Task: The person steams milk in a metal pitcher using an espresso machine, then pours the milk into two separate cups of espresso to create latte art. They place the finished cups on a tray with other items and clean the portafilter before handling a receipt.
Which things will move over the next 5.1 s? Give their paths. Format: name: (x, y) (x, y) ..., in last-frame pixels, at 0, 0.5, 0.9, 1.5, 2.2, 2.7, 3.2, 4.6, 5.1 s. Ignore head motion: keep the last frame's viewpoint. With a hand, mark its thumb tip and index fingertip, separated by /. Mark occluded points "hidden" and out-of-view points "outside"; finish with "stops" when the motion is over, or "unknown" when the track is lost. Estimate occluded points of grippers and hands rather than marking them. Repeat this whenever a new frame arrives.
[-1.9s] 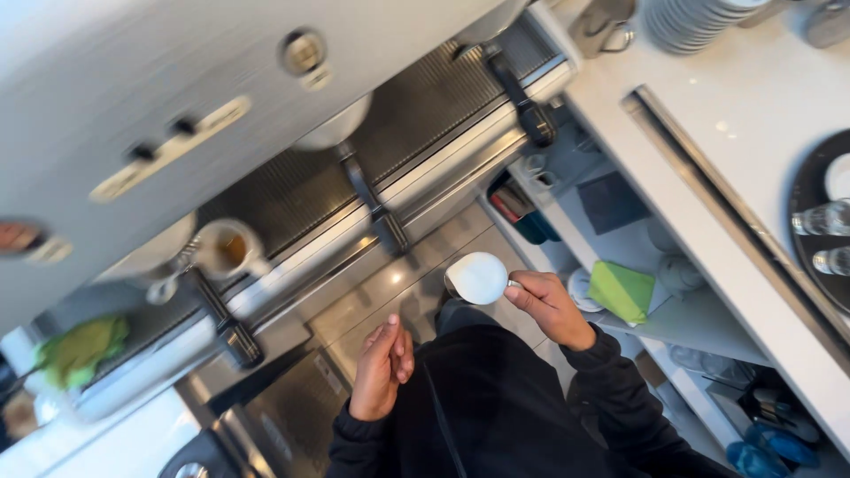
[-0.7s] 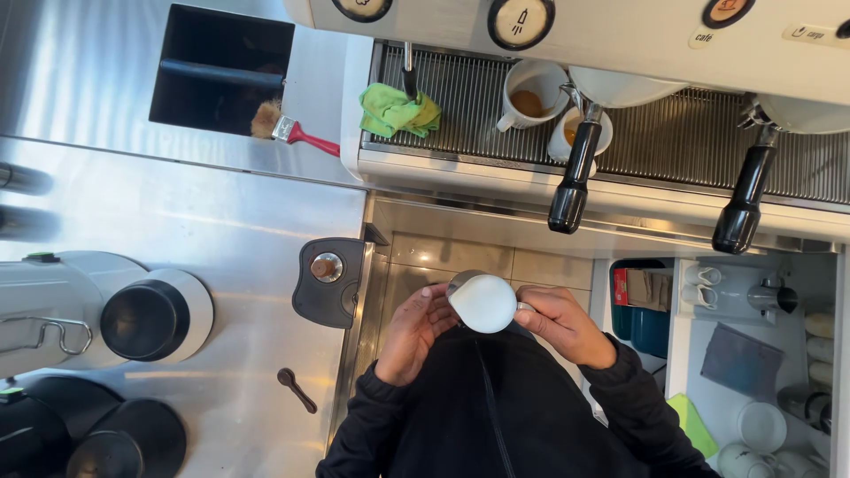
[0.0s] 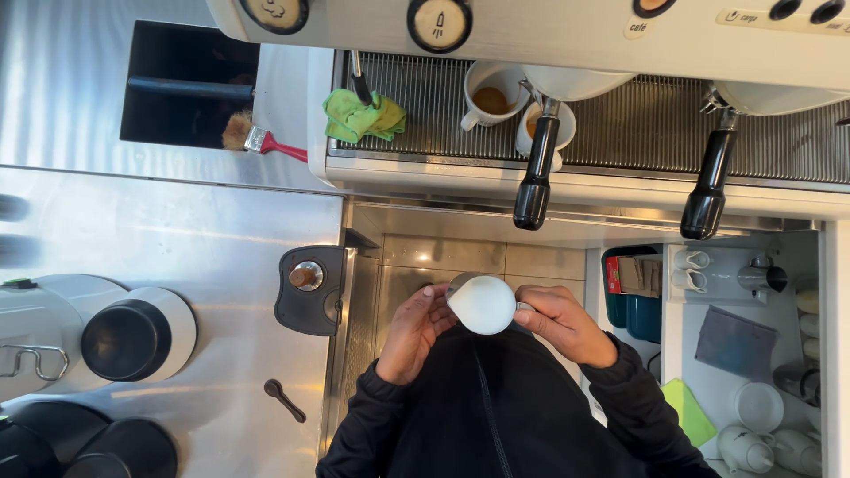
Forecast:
small steel milk pitcher: (482, 303) (529, 300) (558, 300) (581, 297) (598, 301) (646, 343) (711, 427) (719, 454) (717, 446)
left hand: (426, 289)/(453, 288) (469, 280)/(493, 282) (492, 278)/(516, 280) (512, 271)/(535, 275) (449, 219)/(463, 234) (535, 282)/(539, 290) (614, 339)/(612, 344) unknown
right hand: (516, 315)/(532, 322) (567, 313)/(577, 321) (596, 317)/(604, 324) (617, 317)/(621, 325) (633, 323)/(621, 323) (677, 376)/(671, 388) (736, 477)/outside outside outside

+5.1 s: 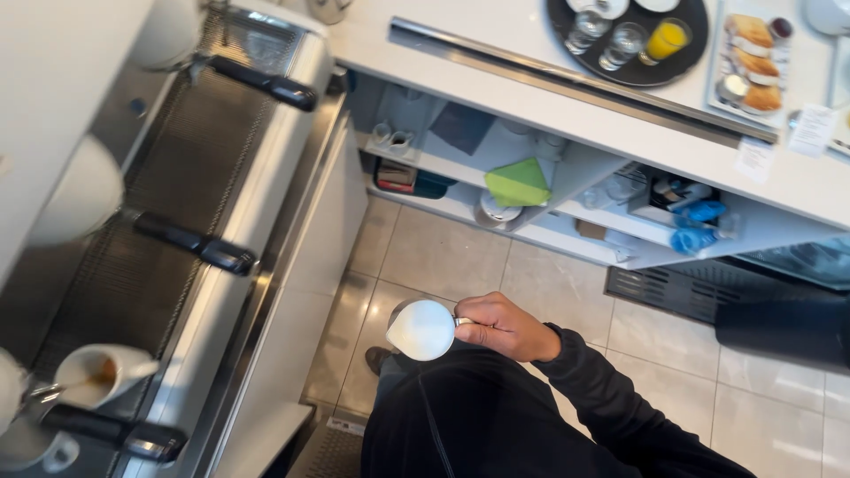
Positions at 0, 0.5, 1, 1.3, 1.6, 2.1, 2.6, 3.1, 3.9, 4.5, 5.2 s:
small steel milk pitcher: (422, 329) (405, 335) (391, 348) (388, 350) (385, 350) (382, 362) (350, 388) (339, 401) (329, 418) (329, 416) (337, 408)
large white coffee cup: (29, 445) (29, 445) (29, 445) (29, 445) (29, 445) (29, 445) (29, 445) (74, 469) outside outside outside
right hand: (458, 335)/(475, 335) (439, 333)/(457, 328) (425, 338)/(440, 338) (419, 341)/(436, 339) (415, 340)/(433, 339) (409, 348)/(426, 348) (378, 380)/(396, 379) (366, 393)/(381, 391) (353, 410)/(373, 402) (352, 409)/(376, 401) (360, 398)/(378, 394)

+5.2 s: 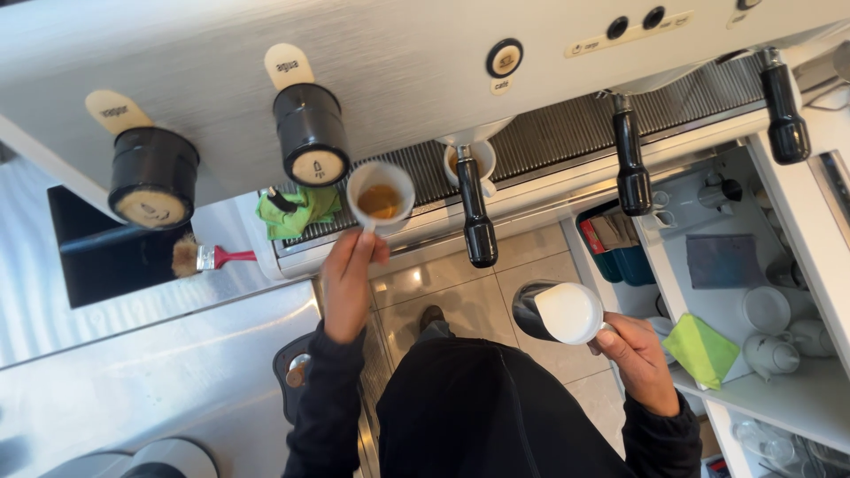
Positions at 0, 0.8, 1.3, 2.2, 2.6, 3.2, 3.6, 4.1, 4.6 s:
small steel milk pitcher: (560, 312) (620, 302) (620, 288) (681, 323) (661, 363) (660, 357) (721, 393) (681, 391) (732, 372)
large white coffee cup: (380, 195) (480, 305) (496, 298) (501, 291) (508, 291) (518, 292) (518, 292) (522, 290) (527, 293)
left hand: (367, 235)/(381, 243) (459, 378)/(460, 366) (485, 374)/(483, 355) (490, 366)/(487, 347) (495, 366)/(493, 351) (504, 367)/(503, 350) (505, 368)/(502, 352) stops
right hand: (602, 331)/(593, 341) (702, 320)/(693, 292) (695, 310)/(707, 282) (775, 354)/(781, 352) (747, 407)/(763, 395) (736, 388)/(758, 396) (773, 431)/(795, 418) (780, 440)/(775, 416) (782, 435)/(793, 414)

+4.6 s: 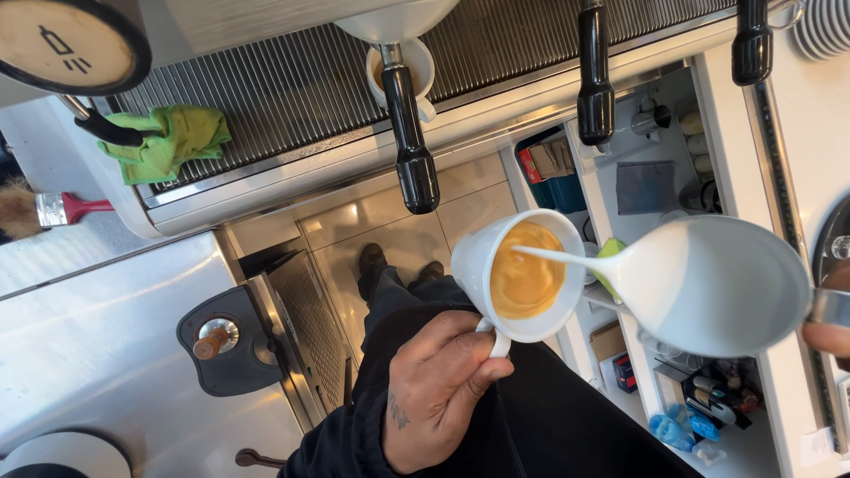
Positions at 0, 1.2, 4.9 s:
large white coffee cup: (522, 274) (527, 275) (558, 293)
left hand: (510, 365)/(506, 343) (511, 371)/(507, 344) (537, 391)/(529, 361)

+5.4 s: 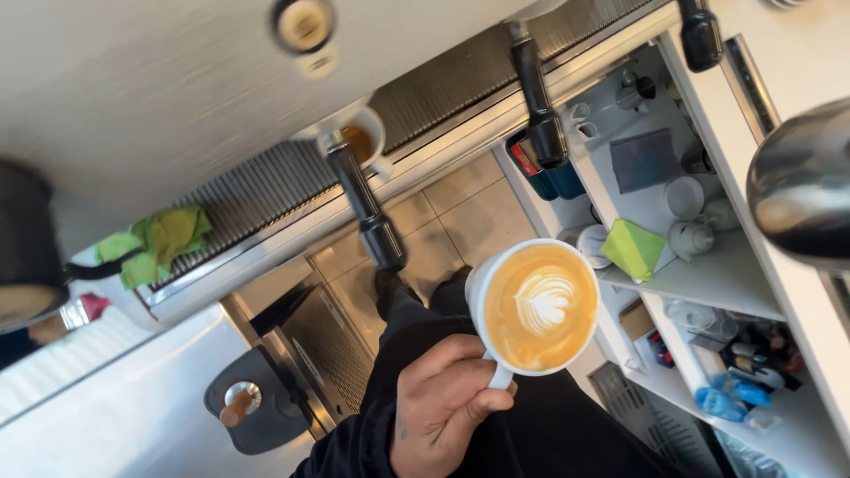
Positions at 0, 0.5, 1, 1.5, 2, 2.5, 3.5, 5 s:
small steel milk pitcher: hidden outside (822, 75) (738, 44) (775, 74) stops
large white coffee cup: (535, 305) (827, 237) outside outside outside outside outside outside
left hand: (510, 399)/(512, 382) (658, 342)/(647, 335) (818, 287)/(778, 291) outside/(810, 242) outside/(804, 231) outside outside outside

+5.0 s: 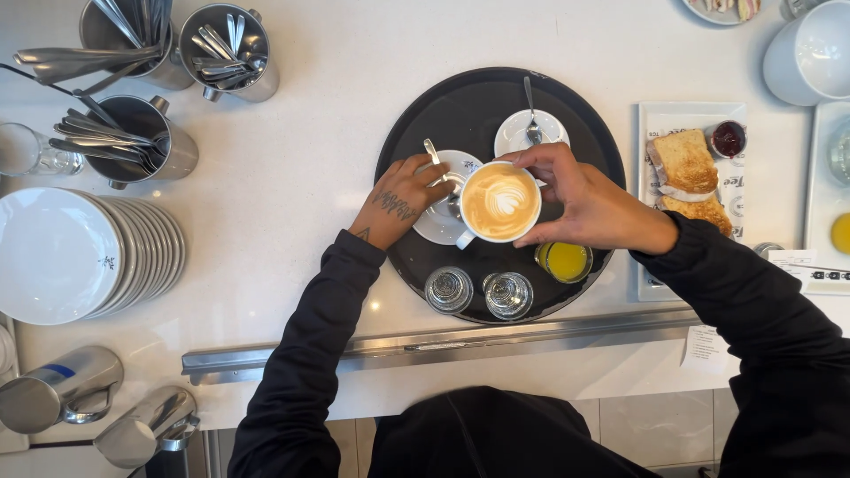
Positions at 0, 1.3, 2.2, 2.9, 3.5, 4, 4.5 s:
small steel milk pitcher: (146, 426) (146, 426) (146, 426) outside outside outside outside
large white coffee cup: (499, 202) (458, 195) (225, 411) stops
steel milk pitcher with blue tape: (61, 388) (61, 388) (61, 388) (61, 388) (61, 388) outside outside
metal teaspoon: (440, 167) (416, 175) hidden outside stops
left hand: (432, 199)/(449, 184) (420, 210)/(427, 195) (340, 461)/outside outside/(188, 465) outside outside outside
right hand: (519, 242)/(516, 164) (486, 227)/(475, 171) (218, 391)/(220, 371) (177, 458)/(203, 455) (0, 344)/(38, 345) (108, 454)/(154, 436) outside

